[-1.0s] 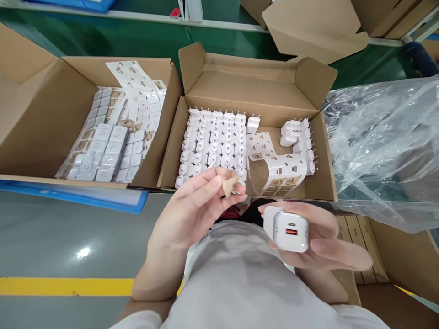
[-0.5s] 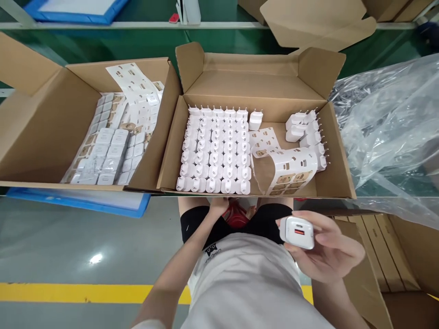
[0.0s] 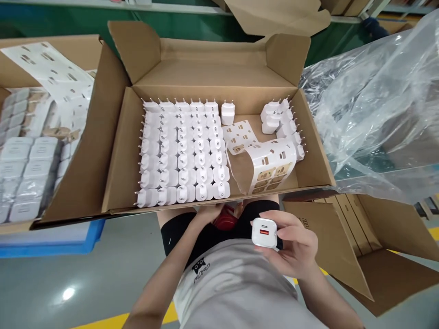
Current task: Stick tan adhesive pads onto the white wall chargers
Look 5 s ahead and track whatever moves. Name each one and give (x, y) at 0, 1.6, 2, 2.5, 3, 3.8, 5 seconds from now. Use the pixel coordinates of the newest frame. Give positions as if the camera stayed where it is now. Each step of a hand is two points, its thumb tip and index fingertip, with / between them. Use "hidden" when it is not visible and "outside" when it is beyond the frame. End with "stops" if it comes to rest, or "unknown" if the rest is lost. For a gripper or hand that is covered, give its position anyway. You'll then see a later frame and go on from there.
white wall charger: (265, 233) (242, 240) (246, 249) (244, 253) (244, 256) stops
left hand: (236, 205)/(235, 206) (244, 263)/(242, 219) (248, 273)/(251, 227) (250, 282)/(251, 231) (250, 284)/(251, 232) (249, 285)/(250, 232) (250, 287)/(250, 238)
right hand: (258, 243)/(276, 239) (268, 232)/(273, 228) (259, 245)/(248, 220) (256, 247)/(240, 226) (256, 250)/(237, 228) (252, 252)/(235, 229) (253, 250)/(236, 232)

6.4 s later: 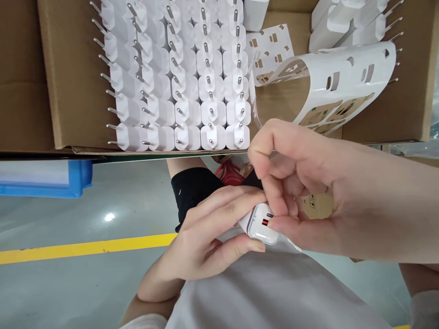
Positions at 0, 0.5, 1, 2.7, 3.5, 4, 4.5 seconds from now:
white wall charger: (261, 223) (263, 223) (262, 221) (141, 192) hidden (228, 294) (219, 268)
white charger faceplate: hidden hidden hidden hidden (294, 48) (259, 197) (262, 196)
clear plastic film strip: hidden hidden hidden hidden (277, 137) (300, 251) (242, 208)
left hand: (269, 257)/(274, 199) (271, 258)/(278, 198) (263, 248)/(271, 194) unknown
right hand: (278, 212)/(259, 191) (281, 216)/(262, 193) (298, 213)/(327, 200) (243, 97)/(237, 100) unknown

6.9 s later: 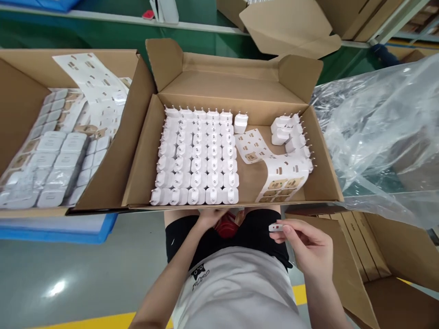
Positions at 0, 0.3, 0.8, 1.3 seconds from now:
white charger faceplate: (276, 228) (261, 247) (253, 256) (245, 264)
left hand: (234, 200)/(232, 194) (241, 267)/(234, 247) (232, 285)/(251, 248) (209, 253)/(248, 260)
right hand: (282, 226)/(278, 226) (272, 257)/(261, 242) unknown

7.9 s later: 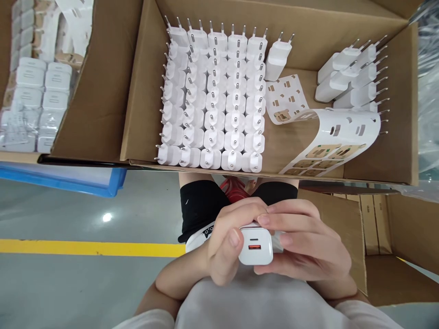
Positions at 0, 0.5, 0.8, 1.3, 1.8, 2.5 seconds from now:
white wall charger: (255, 244) (258, 240) (255, 241) (252, 252) (281, 252) hidden
white charger faceplate: (255, 247) (259, 241) (255, 242) (252, 253) (281, 255) hidden
left hand: (248, 232)/(271, 248) (264, 226)/(265, 240) (261, 229)/(264, 241) (278, 272)/(266, 257) (281, 225)/(285, 228) unknown
right hand: (256, 259)/(270, 252) (262, 257)/(258, 240) (266, 260)/(256, 243) (263, 262)/(293, 267) (312, 297)/(293, 242) unknown

